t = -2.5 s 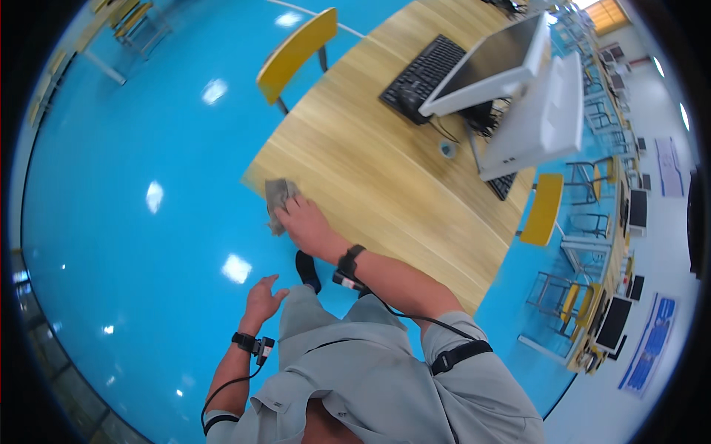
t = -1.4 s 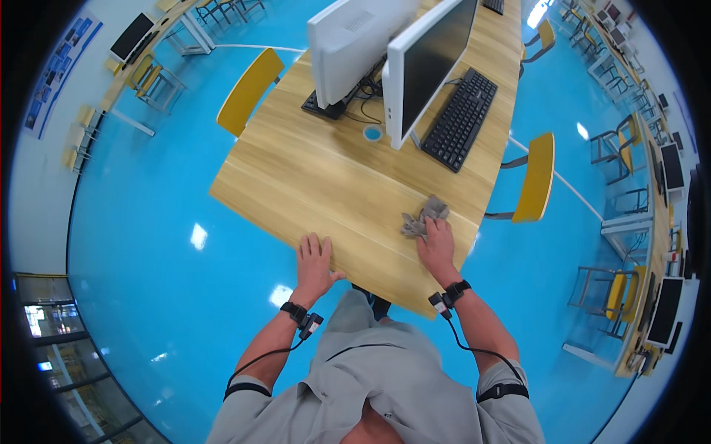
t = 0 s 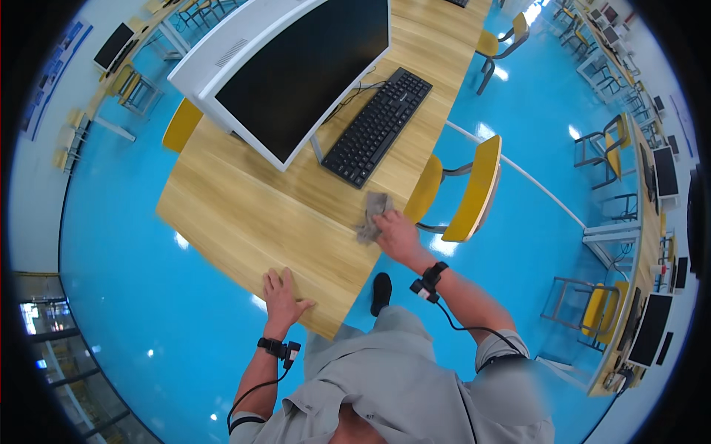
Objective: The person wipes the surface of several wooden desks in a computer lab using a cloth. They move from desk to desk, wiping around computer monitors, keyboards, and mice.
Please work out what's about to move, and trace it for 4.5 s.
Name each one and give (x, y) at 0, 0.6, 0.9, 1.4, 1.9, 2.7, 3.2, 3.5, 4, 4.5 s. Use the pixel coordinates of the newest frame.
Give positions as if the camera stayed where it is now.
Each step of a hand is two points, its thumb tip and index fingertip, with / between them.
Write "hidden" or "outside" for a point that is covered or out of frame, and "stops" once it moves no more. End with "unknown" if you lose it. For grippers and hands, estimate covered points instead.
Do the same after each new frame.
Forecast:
gray cloth: (374, 215) (364, 235) (317, 300) (328, 273) (415, 159) (424, 80) (421, 80) (415, 82) (446, 81) (420, 134)
left hand: (311, 305)/(285, 270) (319, 300)/(291, 267) (306, 303)/(294, 285) (305, 325)/(291, 309) (325, 274)/(310, 263) (348, 188)/(344, 191) (348, 191)/(345, 188) (345, 192)/(341, 189) (353, 188)/(345, 188) (346, 230)/(336, 227)
right hand: (383, 237)/(376, 218) (372, 256)/(364, 239) (331, 316)/(322, 308) (345, 290)/(331, 275) (427, 175)/(418, 160) (422, 76)/(420, 77) (418, 75)/(414, 77) (410, 76)/(407, 77) (443, 83)/(446, 77) (423, 153)/(423, 135)

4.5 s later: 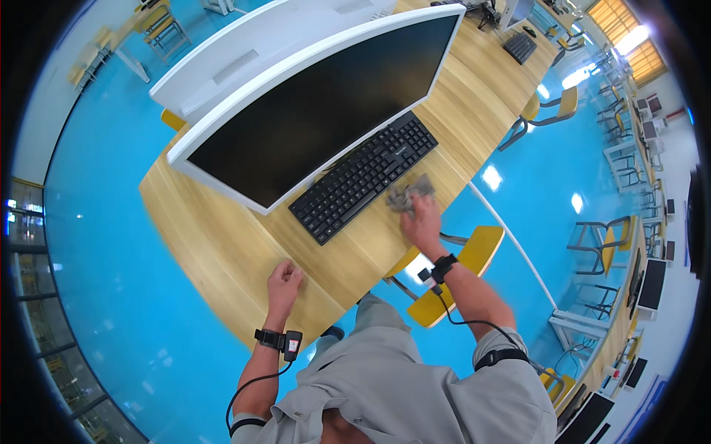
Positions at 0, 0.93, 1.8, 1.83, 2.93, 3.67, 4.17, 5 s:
gray cloth: (409, 194) (388, 225) (429, 180) (427, 184) (295, 317) (399, 224) (416, 189) (409, 223)
left hand: (300, 270)/(292, 261) (281, 326)/(251, 298) (285, 321)/(255, 295) (286, 320)/(255, 294) (295, 336)/(275, 312) (293, 346)/(270, 318) (294, 349)/(267, 319) (289, 349)/(264, 319)
right hand: (405, 215)/(412, 196) (397, 246)/(391, 229) (424, 198)/(431, 182) (422, 202)/(428, 186) (312, 328)/(297, 319) (402, 241)/(399, 220) (417, 206)/(417, 190) (413, 241)/(414, 222)

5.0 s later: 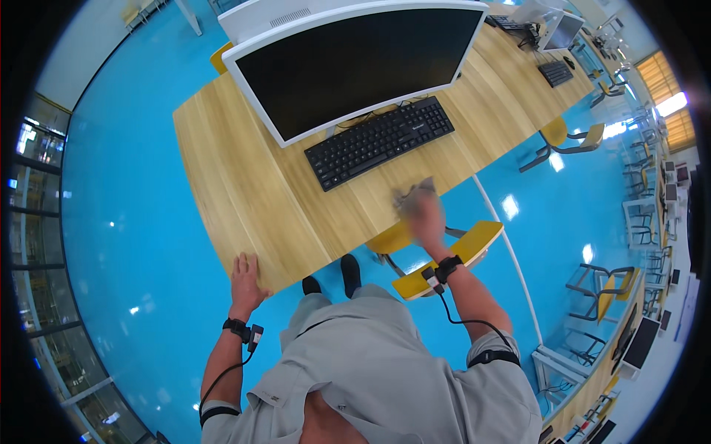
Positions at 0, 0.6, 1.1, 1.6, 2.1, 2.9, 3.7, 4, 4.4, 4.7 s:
gray cloth: (413, 195) (416, 209) (326, 263) (269, 302) (319, 260) (323, 236) (401, 193) (411, 187) (360, 206) (332, 232)
left hand: (268, 294)/(253, 256) (271, 290)/(255, 254) (270, 286)/(261, 261) (260, 287)/(257, 271) (278, 287)/(266, 263) (289, 282)/(276, 261) (305, 266)/(280, 249) (308, 266)/(282, 248) stops
right hand: (413, 214)/(418, 195) (418, 207)/(420, 204) (323, 262)/(326, 259) (261, 300)/(266, 300) (316, 268)/(325, 262) (330, 253)/(324, 248) (408, 205)/(404, 194) (415, 198)/(414, 183) (367, 223)/(363, 206) (346, 249)/(336, 234)

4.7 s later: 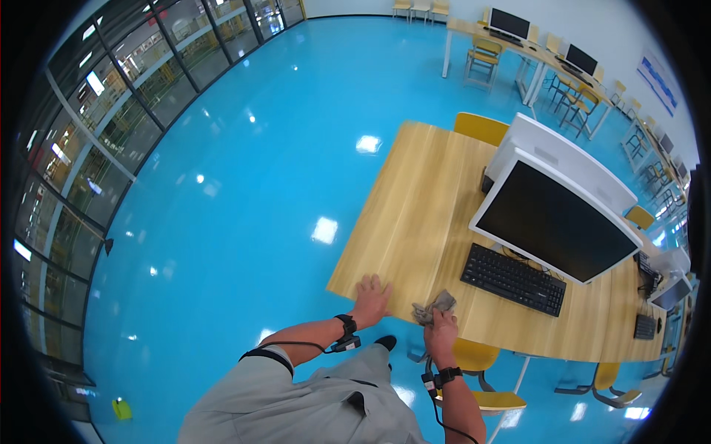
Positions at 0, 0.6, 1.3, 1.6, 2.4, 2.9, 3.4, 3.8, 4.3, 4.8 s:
gray cloth: (433, 307) (468, 314) (499, 319) (489, 322) (513, 325) (465, 313) (525, 336) (578, 345) (552, 344) (515, 337)
left hand: (388, 313)/(389, 284) (389, 315)/(390, 285) (398, 359)/(402, 334) (431, 402)/(431, 381) (444, 396)/(439, 395) (443, 397)/(442, 391) (459, 399)/(454, 388) (482, 403)/(475, 392) (486, 406)/(481, 396) (491, 408)/(486, 398)
right hand: (429, 326)/(434, 311) (463, 329)/(472, 313) (491, 334)/(497, 322) (488, 338)/(489, 325) (511, 334)/(516, 321) (468, 331)/(468, 315) (524, 352)/(526, 338) (574, 362)/(579, 348) (550, 359)/(550, 348) (514, 355)/(512, 345)

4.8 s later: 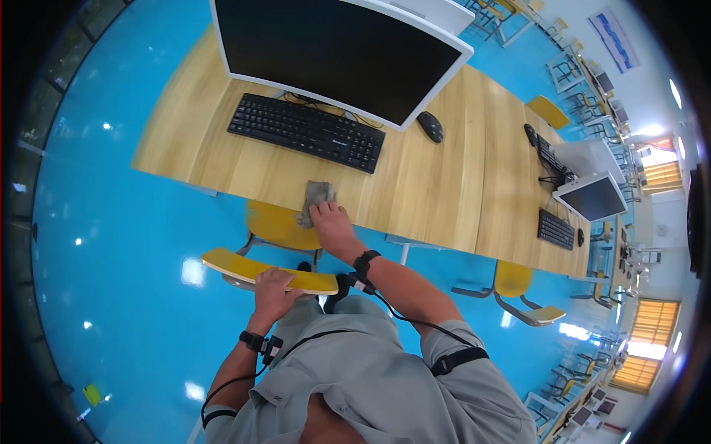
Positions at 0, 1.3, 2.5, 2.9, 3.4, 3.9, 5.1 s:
gray cloth: (317, 201) (511, 220) (397, 163) (448, 185) (449, 127) (434, 127) (496, 184)
black computer mouse: (430, 127) (430, 127) (430, 127) (430, 127) (430, 127) (425, 133) (404, 139)
left hand: (300, 293)/(293, 279) (347, 219)/(324, 191) (349, 227)/(320, 195) (353, 224)/(324, 193) (354, 228)/(327, 195) (357, 225)/(329, 191) (354, 224)/(323, 190)
right hand: (320, 224)/(314, 210) (510, 220)/(514, 216) (400, 181)/(397, 165) (452, 197)/(449, 183) (449, 130)/(450, 123) (435, 136)/(430, 124) (497, 190)/(502, 181)

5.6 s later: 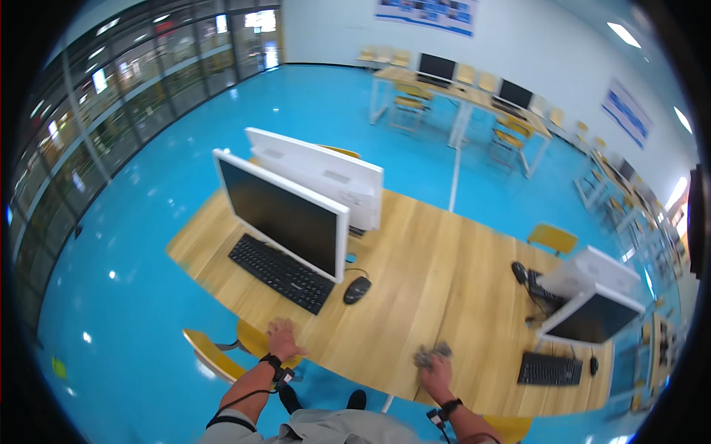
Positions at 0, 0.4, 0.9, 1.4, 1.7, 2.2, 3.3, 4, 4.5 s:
gray cloth: (431, 355) (378, 338) (451, 353) (500, 394) (462, 374) (386, 356) (459, 399) (526, 410) (491, 397)
left hand: (307, 353)/(287, 319) (300, 354)/(281, 317) (292, 348)/(276, 312) (288, 345)/(275, 309) (287, 344)/(275, 309) (293, 347)/(278, 312) (313, 356)/(299, 334) (352, 372)/(340, 348) (353, 375)/(341, 351)
right hand: (425, 369)/(430, 357) (374, 356)/(375, 343) (445, 365)/(449, 358) (489, 400)/(497, 396) (449, 383)/(456, 377) (378, 370)/(380, 363) (459, 414)/(458, 402) (521, 422)/(529, 410) (482, 408)/(490, 399)

